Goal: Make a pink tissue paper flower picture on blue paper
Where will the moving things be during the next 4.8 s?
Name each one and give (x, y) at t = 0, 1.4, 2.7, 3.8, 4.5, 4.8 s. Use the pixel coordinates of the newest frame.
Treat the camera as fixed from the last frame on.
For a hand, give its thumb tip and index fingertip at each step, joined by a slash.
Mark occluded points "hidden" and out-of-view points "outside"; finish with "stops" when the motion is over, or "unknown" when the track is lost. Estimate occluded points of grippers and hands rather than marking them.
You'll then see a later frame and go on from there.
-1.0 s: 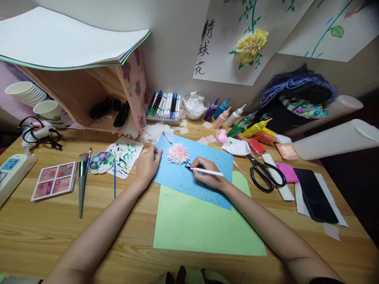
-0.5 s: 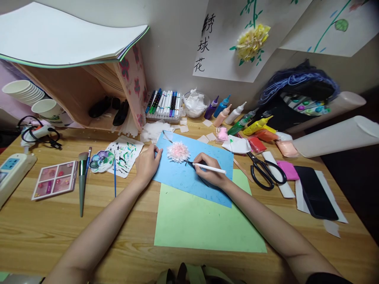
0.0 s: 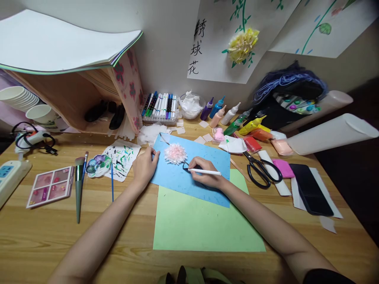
white marker pen with black tip: (204, 171) (206, 137) (205, 137) (208, 137) (225, 150) (211, 139)
right hand: (193, 171)/(192, 170) (193, 134)/(197, 140) (192, 136)/(197, 141) (197, 139)/(202, 141) (210, 147)/(214, 152) (195, 136)/(199, 141)

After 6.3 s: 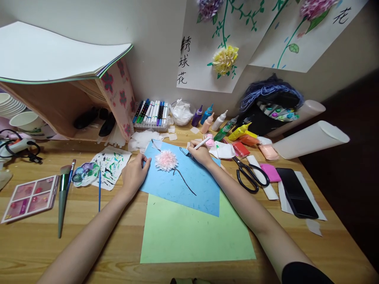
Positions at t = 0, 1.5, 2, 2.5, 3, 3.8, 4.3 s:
white marker pen with black tip: (200, 144) (205, 159) (214, 153) (197, 152) stops
blue paper sheet with pink tissue flower: (181, 177) (182, 182) stops
left hand: (149, 159)/(146, 162) (149, 161)/(142, 166) (146, 175)/(138, 177) (146, 173)/(142, 172) stops
right hand: (190, 148)/(195, 151) (209, 151)/(198, 159) (202, 146)/(196, 151) (181, 151)/(187, 154) stops

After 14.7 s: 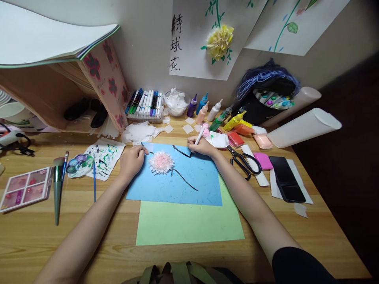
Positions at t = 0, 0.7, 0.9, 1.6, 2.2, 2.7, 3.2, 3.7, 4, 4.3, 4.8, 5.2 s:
white marker pen with black tip: (198, 138) (199, 138) (199, 138) (199, 137) (205, 134) (203, 156) (199, 158) (212, 155) (213, 155) (210, 152) (209, 176) (209, 183)
left hand: (141, 151)/(147, 154) (141, 151)/(147, 154) (141, 151)/(147, 154) (141, 150)/(147, 154) (139, 151)/(145, 155) (137, 149)/(144, 153) (141, 149)/(148, 152) (142, 150)/(148, 154) (141, 149)/(147, 152) (140, 150)/(143, 146) (183, 191)/(189, 175) (180, 185)/(182, 173)
right hand: (188, 147)/(194, 148) (189, 147)/(195, 148) (189, 148)/(195, 148) (190, 149)/(196, 148) (192, 135)/(198, 143) (194, 158)/(191, 155) (191, 159)/(185, 156) (197, 152)/(201, 155) (198, 151)/(201, 155) (201, 150)/(199, 147) (201, 169)/(198, 170) (205, 176)/(199, 182)

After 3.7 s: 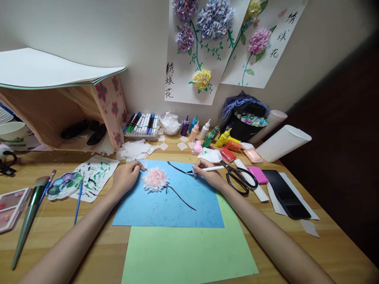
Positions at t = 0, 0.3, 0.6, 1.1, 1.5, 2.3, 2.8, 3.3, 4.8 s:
white marker pen with black tip: (208, 169) (209, 169) (206, 167) (210, 196) (210, 205) (206, 211) (202, 214) (203, 208) (169, 152)
left hand: (137, 166)/(143, 170) (137, 165)/(143, 169) (136, 164)/(139, 160) (180, 209)/(186, 190) (176, 201)/(179, 188) (181, 216)/(187, 191) (181, 215)/(183, 186) (178, 208)/(172, 218) (186, 229)/(179, 234)
right hand: (193, 166)/(197, 170) (194, 165)/(197, 169) (197, 163)/(195, 161) (198, 181)/(195, 183) (202, 187)/(197, 197) (191, 198)/(189, 211) (186, 205)/(186, 208) (189, 207)/(191, 206) (199, 155)/(199, 153)

